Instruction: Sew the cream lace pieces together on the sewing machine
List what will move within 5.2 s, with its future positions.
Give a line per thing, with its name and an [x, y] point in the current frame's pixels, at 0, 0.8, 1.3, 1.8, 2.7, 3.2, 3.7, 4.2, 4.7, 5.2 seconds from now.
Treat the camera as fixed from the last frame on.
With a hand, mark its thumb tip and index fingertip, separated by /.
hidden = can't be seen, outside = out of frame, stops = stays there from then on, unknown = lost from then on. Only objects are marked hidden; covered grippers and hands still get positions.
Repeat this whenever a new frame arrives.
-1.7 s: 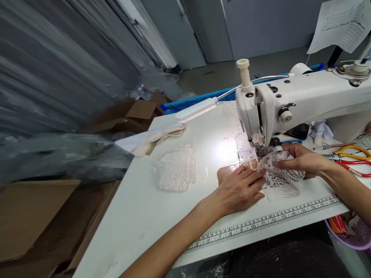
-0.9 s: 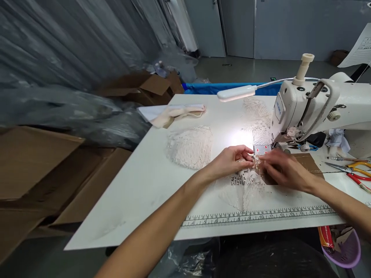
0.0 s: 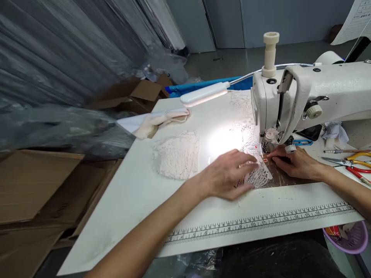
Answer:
cream lace piece: [255, 171] [253, 165] [252, 162] [250, 165] [250, 163] [251, 160] [252, 159] [251, 160] stops
left hand: [254, 177]/[257, 167] [252, 172]/[257, 172] [259, 181]/[263, 181] [256, 179]/[255, 183] [260, 179]/[262, 181] [264, 180]/[264, 181] [261, 179]/[263, 181] [262, 181]/[265, 183] [261, 180]/[265, 180] [261, 180]/[265, 179]
right hand: [273, 159]/[265, 158] [278, 161]/[267, 158] [276, 178]/[262, 179] [267, 169]/[258, 164] [275, 178]/[263, 179] [270, 170]/[261, 164] [280, 161]/[268, 158] [271, 171]/[260, 168] [280, 163]/[267, 159] [276, 176]/[262, 174]

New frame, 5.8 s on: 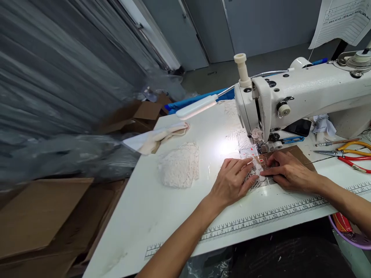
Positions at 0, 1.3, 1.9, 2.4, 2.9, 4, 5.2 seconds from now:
cream lace piece: [248, 164] [249, 161] [248, 154] [248, 154] [251, 156] [253, 156] [245, 147]
left hand: [256, 174]/[255, 167] [258, 169]/[257, 159] [256, 161]/[258, 152] [255, 161]/[259, 154] stops
right hand: [271, 174]/[259, 175] [269, 172]/[258, 171] [270, 167]/[258, 164] [269, 166]/[258, 164] [270, 164]/[262, 162] [268, 164]/[259, 162] [269, 167]/[257, 163]

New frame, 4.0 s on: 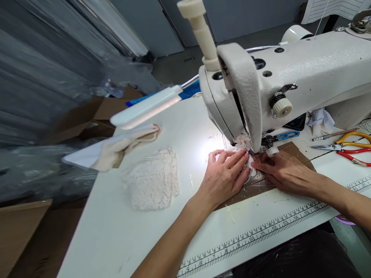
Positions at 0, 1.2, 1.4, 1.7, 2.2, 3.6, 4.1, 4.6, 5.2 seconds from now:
cream lace piece: [245, 161] [234, 150] [232, 150] [232, 149] [233, 148] [227, 146] [228, 149] stops
left hand: [247, 166]/[252, 157] [248, 168]/[253, 157] [248, 168]/[252, 156] [248, 167]/[249, 160] [247, 167]/[252, 161] [241, 158]/[244, 159] [248, 165]/[251, 165] [249, 164]/[253, 163] [252, 166]/[254, 163]
right hand: [264, 169]/[253, 165] [265, 172]/[250, 168] [264, 172]/[250, 168] [264, 171]/[251, 167] [261, 169]/[249, 164] [265, 168]/[252, 161] [265, 172]/[252, 167] [316, 142]/[303, 135] [314, 138]/[303, 134]

